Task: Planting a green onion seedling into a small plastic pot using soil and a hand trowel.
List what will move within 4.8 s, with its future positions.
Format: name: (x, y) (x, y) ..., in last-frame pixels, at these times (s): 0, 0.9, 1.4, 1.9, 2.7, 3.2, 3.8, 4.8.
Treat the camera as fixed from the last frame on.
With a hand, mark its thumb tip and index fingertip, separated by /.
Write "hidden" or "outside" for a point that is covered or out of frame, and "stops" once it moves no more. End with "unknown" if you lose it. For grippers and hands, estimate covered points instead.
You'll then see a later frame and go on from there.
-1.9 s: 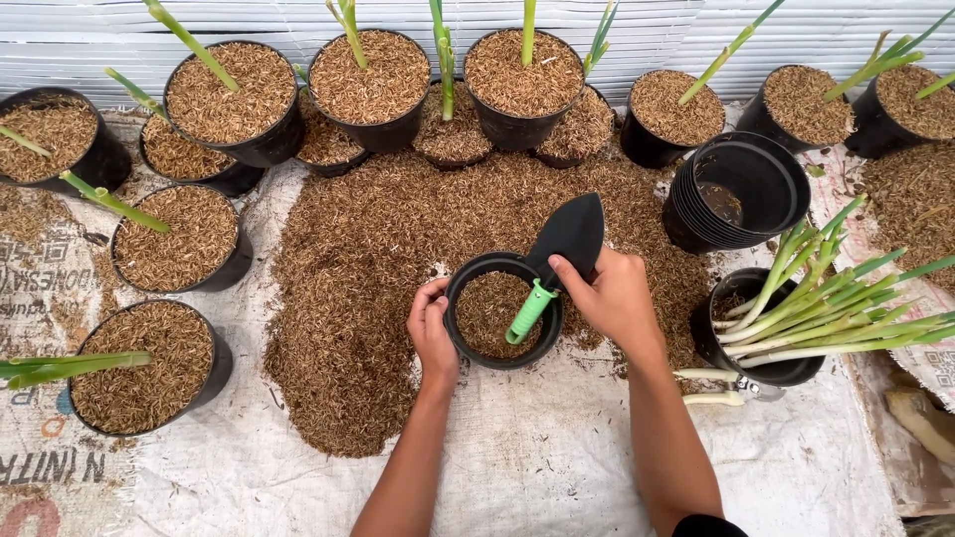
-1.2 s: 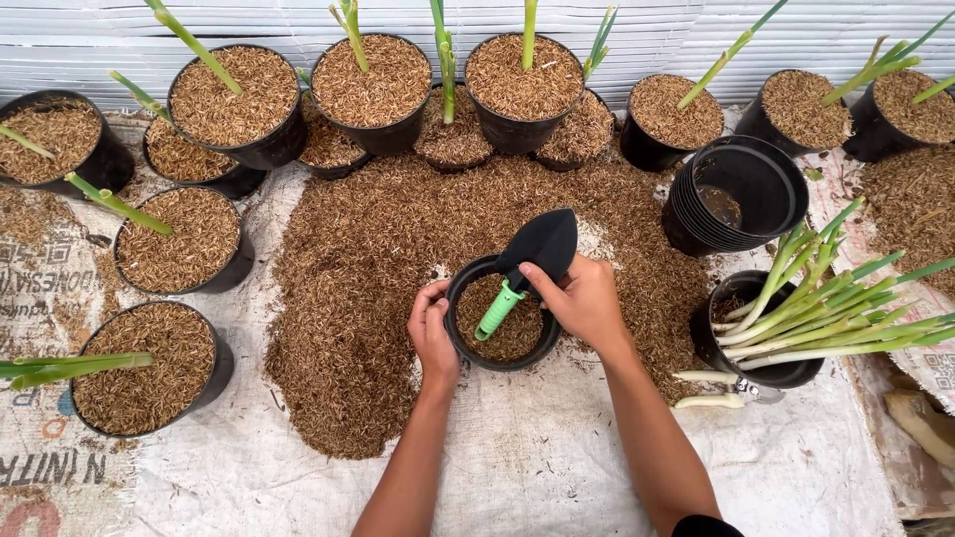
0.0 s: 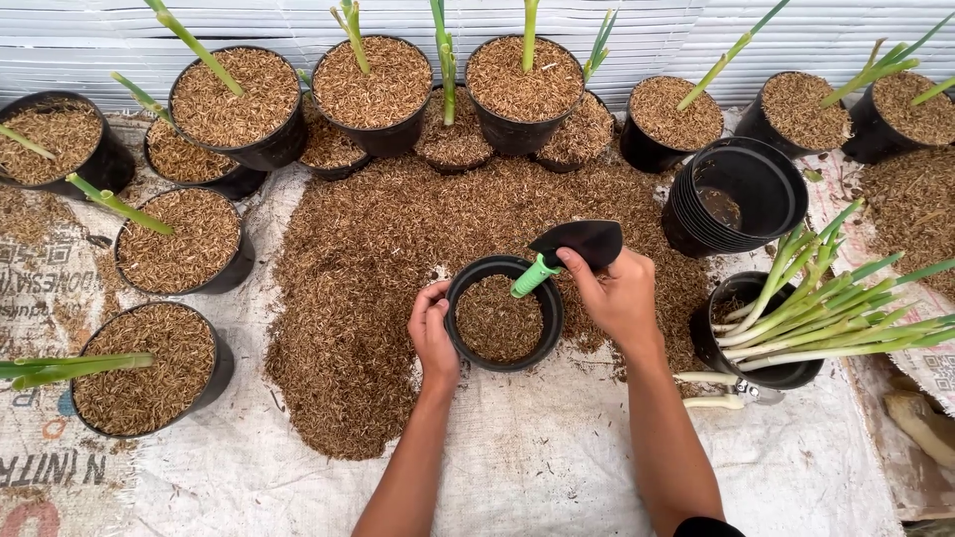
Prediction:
black hand trowel with green handle: (564, 252) (534, 275) (536, 281) (529, 282) (528, 295) (614, 244) (544, 244) (553, 246)
right hand: (563, 246)/(570, 263) (536, 276)/(538, 282) (536, 284)/(534, 281) (530, 283)/(524, 277) (531, 292)/(524, 290) (619, 226)/(595, 232) (562, 266)/(546, 248) (753, 323)/(767, 321)

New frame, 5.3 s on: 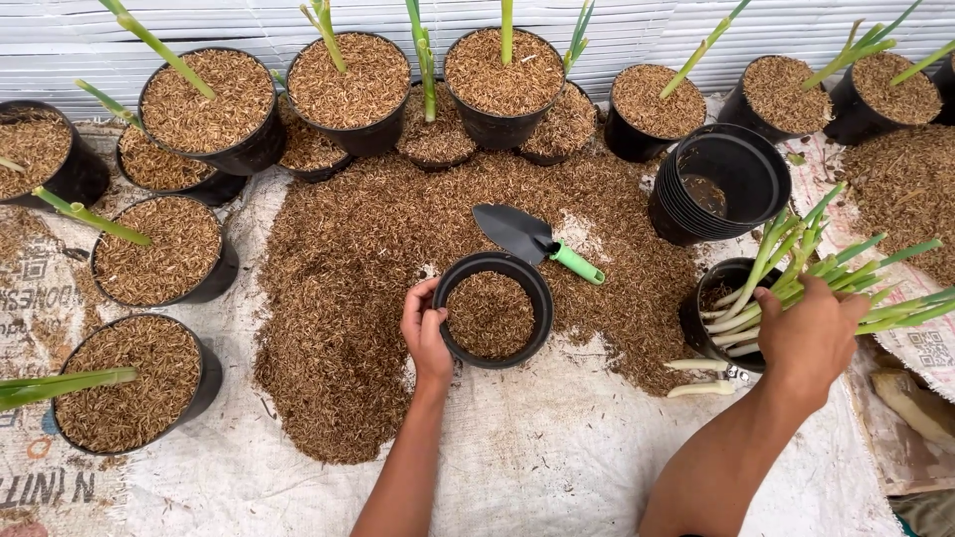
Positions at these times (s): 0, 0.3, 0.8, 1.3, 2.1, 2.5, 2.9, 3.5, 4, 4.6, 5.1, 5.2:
black hand trowel with green handle: (537, 243) (537, 243) (537, 243) (537, 243) (537, 243) (537, 243) (537, 243) (537, 243) (528, 246) (621, 247) (570, 239) (568, 243)
green onion seedling: hidden hidden hidden (777, 247) (763, 236) (519, 266) (473, 282) (470, 281) (474, 288) stops
left hand: (441, 309)/(447, 282) (441, 308)/(447, 281) (441, 308)/(446, 282) (441, 307)/(447, 281) (443, 308)/(447, 281) (426, 302)/(425, 271) (466, 297)/(458, 272) (479, 288)/(469, 280) (486, 295)/(479, 289) stops
right hand: (761, 292)/(805, 279) (764, 283)/(809, 276) (743, 302)/(762, 277) (758, 263)/(790, 252) (732, 238)/(765, 216) (511, 280)/(514, 262) (487, 306)/(486, 292) (501, 304)/(479, 274) (554, 279)/(531, 234) (639, 242)/(634, 228) (572, 230)/(569, 220) (566, 233)/(563, 224)

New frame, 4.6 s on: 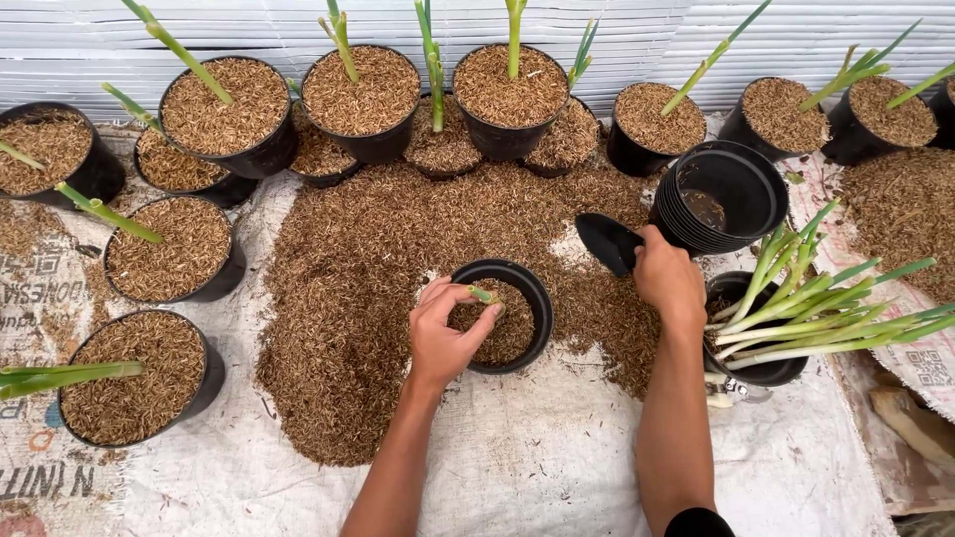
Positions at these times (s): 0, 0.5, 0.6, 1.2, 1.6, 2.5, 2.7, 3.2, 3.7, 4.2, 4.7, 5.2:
black hand trowel with green handle: (627, 257) (576, 248) (574, 252) (578, 258) (624, 278) (593, 263) (594, 281) (558, 331) (634, 302) (600, 283) (590, 256) (548, 261)
right hand: (645, 251)/(640, 238) (579, 239)/(575, 229) (573, 242)/(570, 233) (586, 244)/(583, 232) (632, 275)/(628, 255) (594, 254)/(590, 240) (600, 271)/(593, 257) (569, 319)/(572, 316) (640, 300)/(639, 288) (603, 278)/(603, 269) (595, 250)/(596, 237) (561, 265)/(560, 246)

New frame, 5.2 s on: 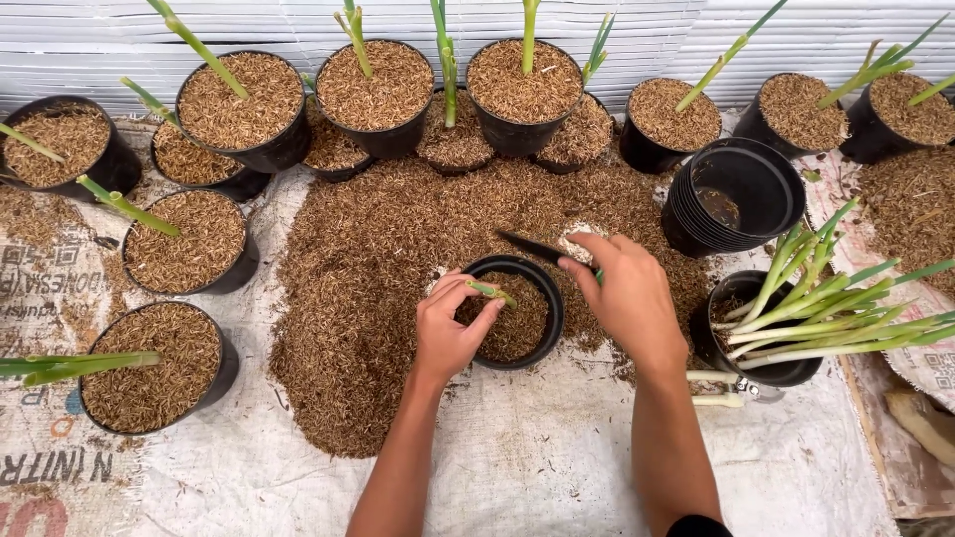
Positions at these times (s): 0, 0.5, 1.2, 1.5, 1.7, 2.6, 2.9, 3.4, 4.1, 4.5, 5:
black hand trowel with green handle: (560, 257) (580, 256) (556, 249) (567, 250) (581, 256) (528, 336) (530, 313) (548, 325) (576, 294) (567, 269) (541, 259)
right hand: (573, 261)/(572, 242) (580, 261)/(583, 278) (559, 248)/(560, 262) (581, 248)/(572, 260) (597, 256)/(588, 264) (544, 339)/(521, 329) (551, 316)/(525, 304) (571, 319)/(548, 317) (595, 294)/(574, 288) (584, 272)/(573, 265) (560, 264)/(552, 253)

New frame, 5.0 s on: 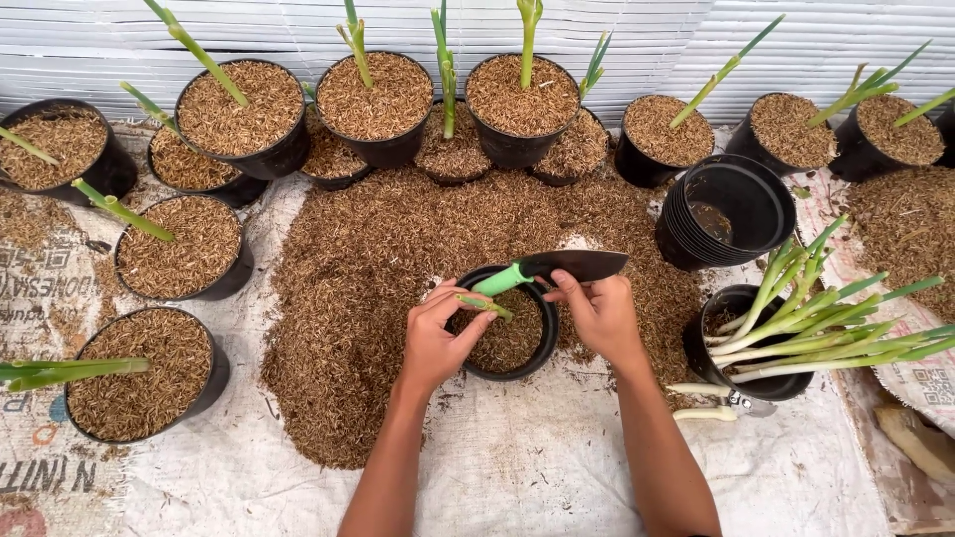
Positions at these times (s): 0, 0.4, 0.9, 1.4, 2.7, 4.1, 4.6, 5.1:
black hand trowel with green handle: (539, 268) (579, 277) (535, 335) (525, 340) (579, 296) (549, 268) (630, 236) (607, 278)
right hand: (557, 273)/(549, 263) (601, 278)/(587, 270) (564, 333)/(536, 329) (544, 339)/(522, 334) (606, 296)/(581, 288) (566, 267)/(554, 262) (650, 234)/(645, 228) (611, 272)/(606, 245)

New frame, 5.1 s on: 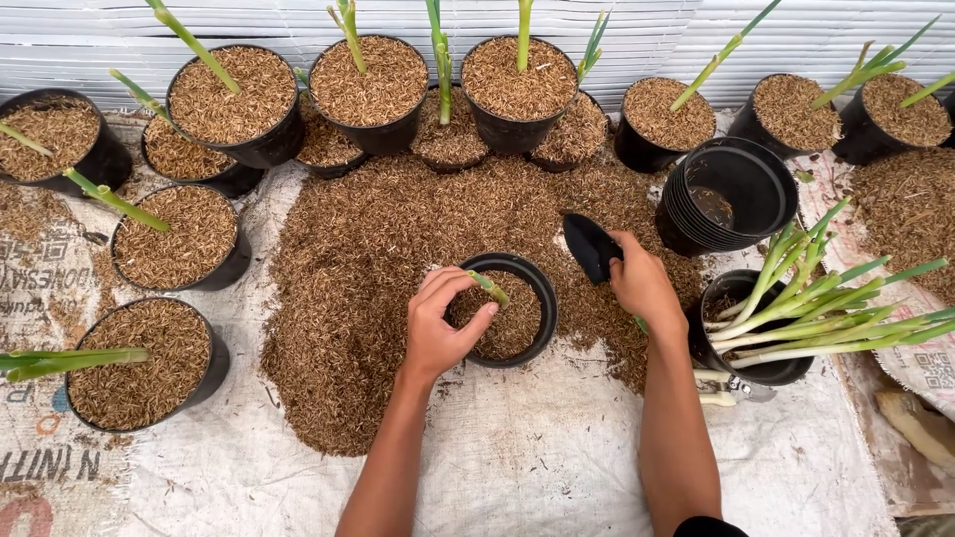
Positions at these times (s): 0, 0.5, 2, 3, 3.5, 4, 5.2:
black hand trowel with green handle: (607, 267) (576, 253) (588, 247) (550, 240) (568, 247) (573, 262) (548, 245)
right hand: (612, 261)/(607, 234) (575, 245)/(566, 227) (597, 252)/(591, 246) (558, 241)/(554, 238) (581, 244)/(569, 248) (588, 259)/(574, 251) (559, 240)/(552, 250)

